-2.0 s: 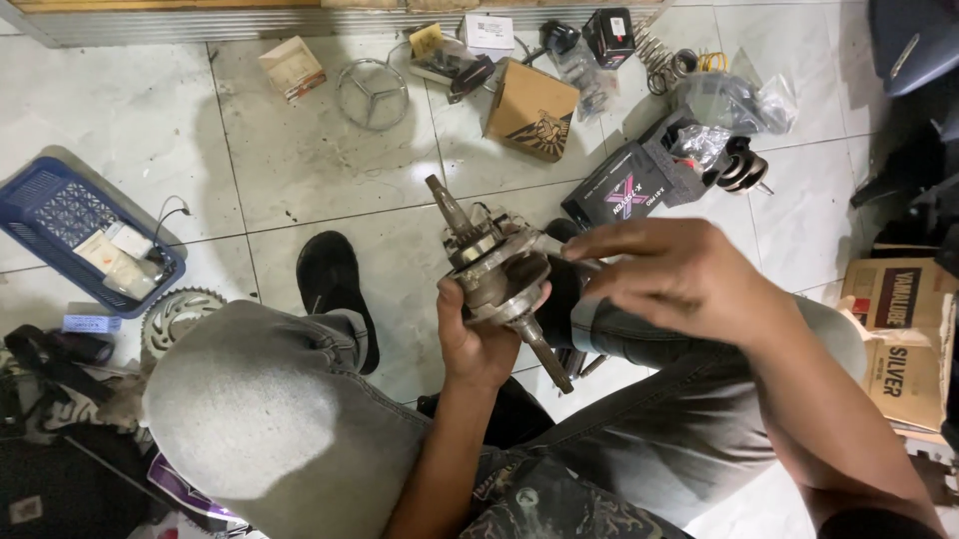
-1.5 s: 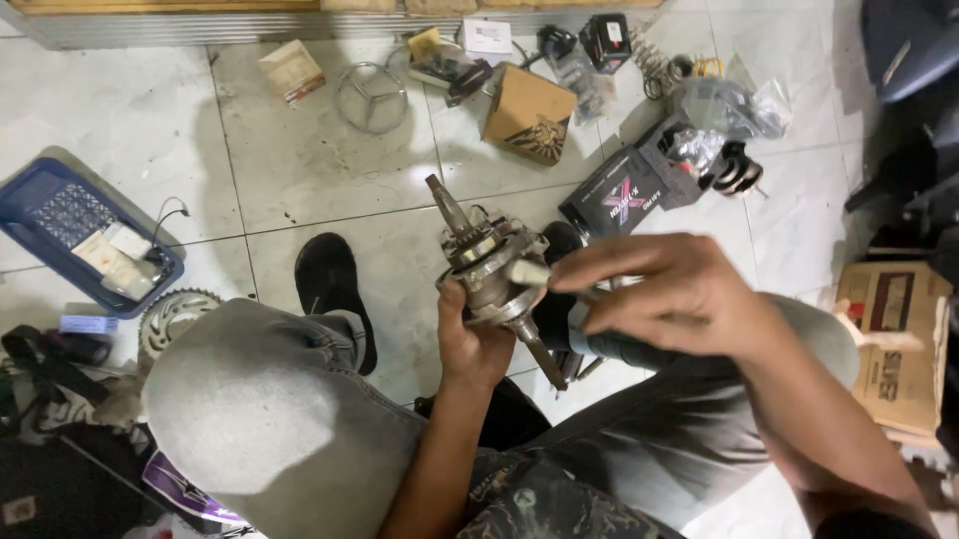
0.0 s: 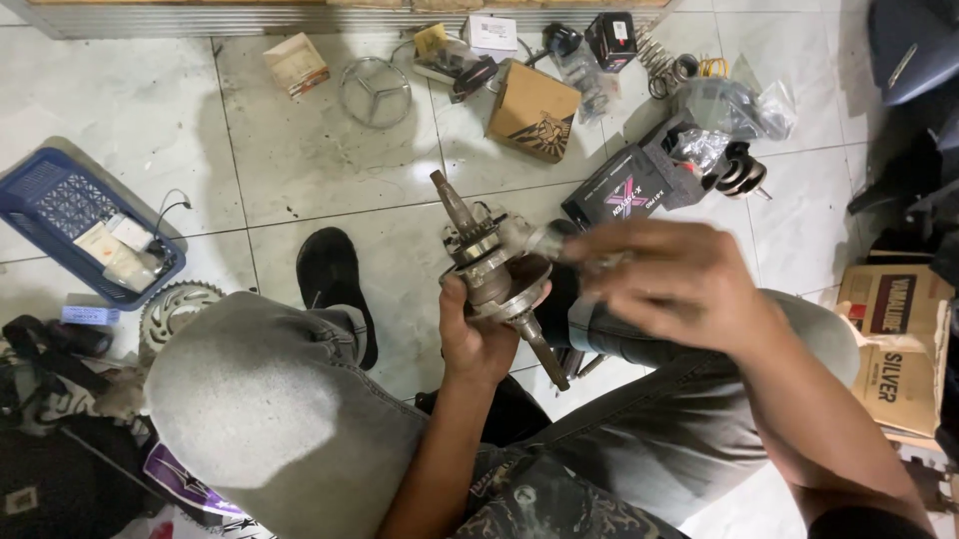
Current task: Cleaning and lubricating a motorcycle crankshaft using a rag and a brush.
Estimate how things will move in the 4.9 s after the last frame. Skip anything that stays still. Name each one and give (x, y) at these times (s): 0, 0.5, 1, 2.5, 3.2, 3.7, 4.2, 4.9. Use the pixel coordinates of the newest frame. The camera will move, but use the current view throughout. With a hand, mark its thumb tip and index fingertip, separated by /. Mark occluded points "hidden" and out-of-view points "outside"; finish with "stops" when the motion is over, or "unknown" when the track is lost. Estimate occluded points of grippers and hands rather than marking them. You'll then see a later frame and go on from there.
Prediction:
steel motorcycle crankshaft: (498, 269) (500, 269) (496, 269) (511, 280) (511, 285) (495, 281) (501, 281) (502, 276)
small thin-handled brush: (566, 252) (580, 283) (576, 253) (620, 278) (618, 266) (567, 317) (603, 275) (646, 214)
left hand: (443, 281)/(500, 242) (440, 278)/(503, 238) (441, 282)/(498, 238) (483, 308)/(510, 235) (470, 310)/(514, 236) (426, 298)/(504, 228) (433, 297)/(509, 231) (462, 304)/(501, 239)
right hand: (606, 294)/(596, 292) (606, 301)/(601, 303) (607, 290)/(601, 288) (639, 305)/(630, 308) (614, 276)/(615, 269) (584, 320)/(579, 310) (608, 319)/(604, 315) (628, 235)/(604, 228)

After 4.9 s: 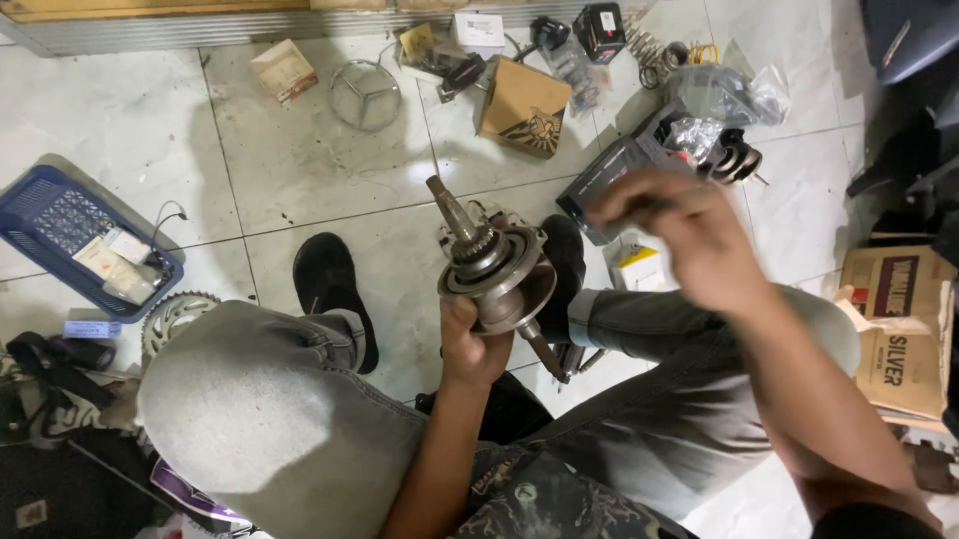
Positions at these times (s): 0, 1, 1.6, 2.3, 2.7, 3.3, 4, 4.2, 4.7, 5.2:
steel motorcycle crankshaft: (496, 275) (514, 276) (488, 286) (471, 288) (468, 289) (471, 286) (477, 279) (474, 272) (472, 270) (478, 262)
small thin-handled brush: (637, 210) (563, 225) (644, 199) (577, 313) (591, 282) (591, 288) (549, 326) (575, 284) (547, 310) (585, 265)
left hand: (456, 305)/(495, 238) (424, 275)/(499, 218) (406, 271)/(477, 224) (387, 272)/(440, 239) (385, 272)/(437, 239) (389, 268)/(448, 235) (395, 255)/(451, 226) (393, 256)/(454, 223) (399, 251)/(448, 205) (400, 244)/(471, 206)
right hand: (620, 232)/(595, 225) (546, 288)/(515, 233) (688, 178)/(645, 214) (578, 317)/(571, 303) (586, 302)/(581, 289) (572, 311)/(570, 301) (557, 326)/(549, 316) (569, 312)/(560, 296) (544, 327)/(527, 307) (572, 289)/(564, 278)

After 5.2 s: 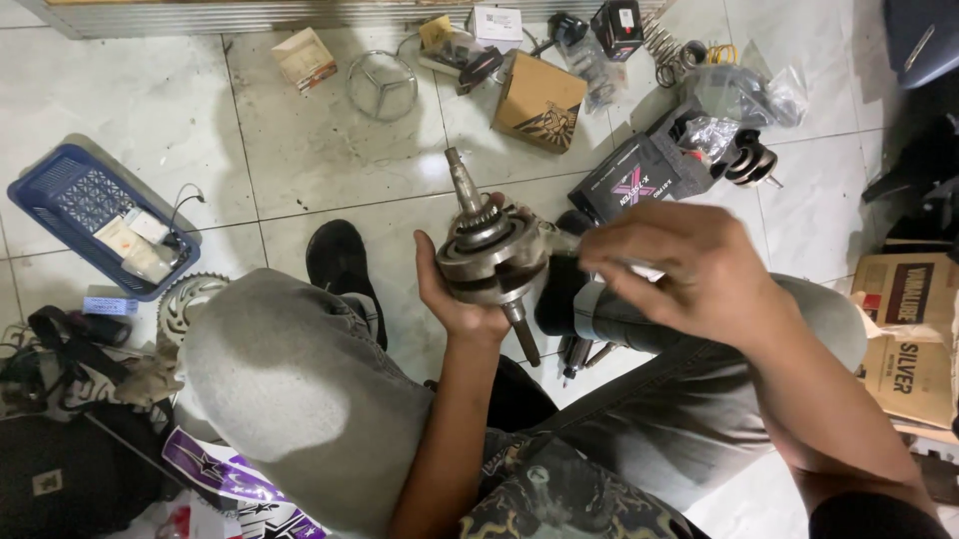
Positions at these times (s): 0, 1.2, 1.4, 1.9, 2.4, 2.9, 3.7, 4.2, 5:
small thin-handled brush: (602, 256) (526, 279) (538, 273) (554, 246) (538, 272) (577, 257) (552, 278) (612, 234) (571, 205)
left hand: (417, 235)/(489, 200) (421, 234)/(487, 203) (420, 234)/(481, 201) (420, 235)/(484, 201) (423, 235)/(485, 203) (425, 234)/(489, 203) (430, 234)/(498, 204) (421, 239)/(474, 202) (450, 226)/(468, 198)
right hand: (588, 280)/(581, 268) (537, 279)/(533, 268) (536, 283)/(532, 272) (549, 272)/(543, 261) (551, 278)/(544, 268) (566, 281)/(555, 270) (557, 284)/(546, 272) (584, 258)/(580, 249) (548, 194)/(531, 197)

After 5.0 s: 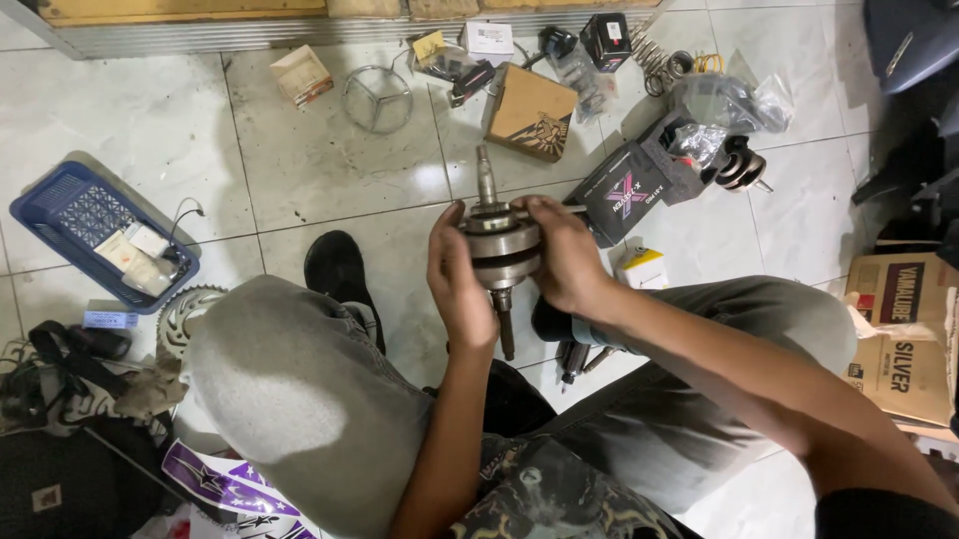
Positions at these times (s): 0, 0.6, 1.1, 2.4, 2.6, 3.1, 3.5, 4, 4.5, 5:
steel motorcycle crankshaft: (498, 247) (541, 255) (523, 272) (474, 267) (472, 262) (482, 258) (473, 255) stops
small thin-handled brush: (562, 210) (571, 210) (581, 209) (585, 243) (587, 227) (566, 265) (580, 234) (578, 236) (570, 251) (550, 216)
left hand: (441, 234)/(460, 206) (562, 262)/(519, 219) (454, 243)/(500, 213) (403, 261)/(445, 211) (402, 256)/(441, 208) (416, 254)/(442, 212) (414, 251)/(438, 211) (408, 243)/(449, 212) (404, 240)/(472, 208) (404, 241)/(469, 209)
right hand: (539, 200)/(522, 203) (558, 217)/(535, 226) (555, 202)/(528, 211) (604, 234)/(602, 235) (607, 232)/(607, 231) (575, 258)/(569, 254) (571, 246)/(567, 243) (576, 228)/(571, 226) (579, 231)/(572, 226) (559, 238)/(557, 230)

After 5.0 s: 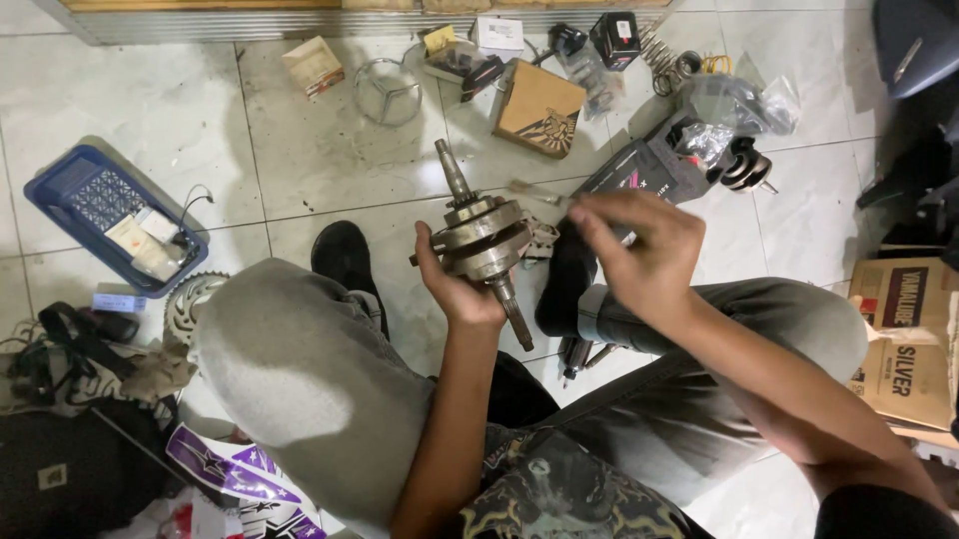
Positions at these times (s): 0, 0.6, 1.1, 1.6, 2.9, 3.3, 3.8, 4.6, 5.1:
small thin-handled brush: (566, 202) (563, 231) (567, 246) (571, 221) (584, 213) (560, 250) (575, 216) (584, 231) (571, 248)
left hand: (415, 227)/(481, 197) (415, 228)/(477, 203) (414, 231)/(465, 207) (414, 233)/(461, 208) (407, 237)/(461, 206) (398, 238)/(468, 197) (405, 234)/(476, 193) (413, 238)/(464, 198) (422, 237)/(458, 200)
right hand: (575, 224)/(573, 216) (570, 229)/(569, 222) (583, 232)/(577, 228) (568, 226)/(567, 220) (591, 228)/(587, 224) (585, 229)/(576, 230) (585, 209)/(579, 209) (591, 231)/(589, 231) (590, 240)/(586, 235)

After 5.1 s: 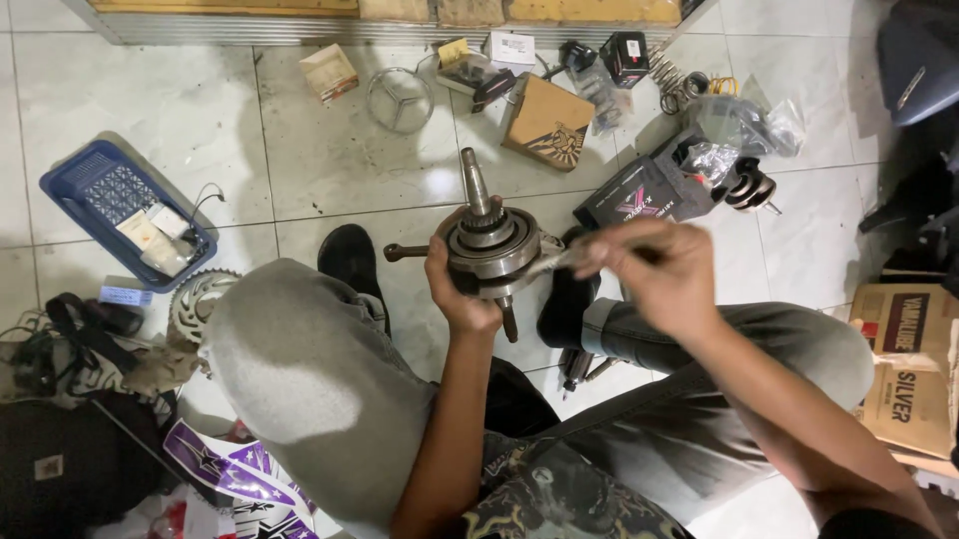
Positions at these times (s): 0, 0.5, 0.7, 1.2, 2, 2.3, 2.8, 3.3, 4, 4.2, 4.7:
steel motorcycle crankshaft: (493, 252) (491, 249) (494, 249) (479, 243) (486, 236) (480, 235) (475, 225) (485, 225) stops
small thin-handled brush: (578, 256) (590, 232) (594, 228) (583, 255) (574, 258) (565, 276) (556, 266) (570, 259) (578, 233) (548, 276) (521, 284)
left hand: (432, 240)/(469, 205) (428, 239)/(467, 210) (430, 238)/(469, 208) (415, 243)/(448, 213) (421, 231)/(468, 210) (407, 230)/(473, 199) (413, 228)/(468, 198) (428, 228)/(474, 204) (417, 230)/(468, 196) stops
right hand: (598, 248)/(594, 243) (588, 243)/(585, 243) (604, 224)/(597, 231) (597, 259)/(593, 247) (576, 273)/(573, 263) (574, 284)/(569, 272) (575, 274)/(567, 266) (566, 259)/(562, 247) (579, 240)/(577, 230) (545, 279)/(541, 268) (529, 301)/(523, 288)

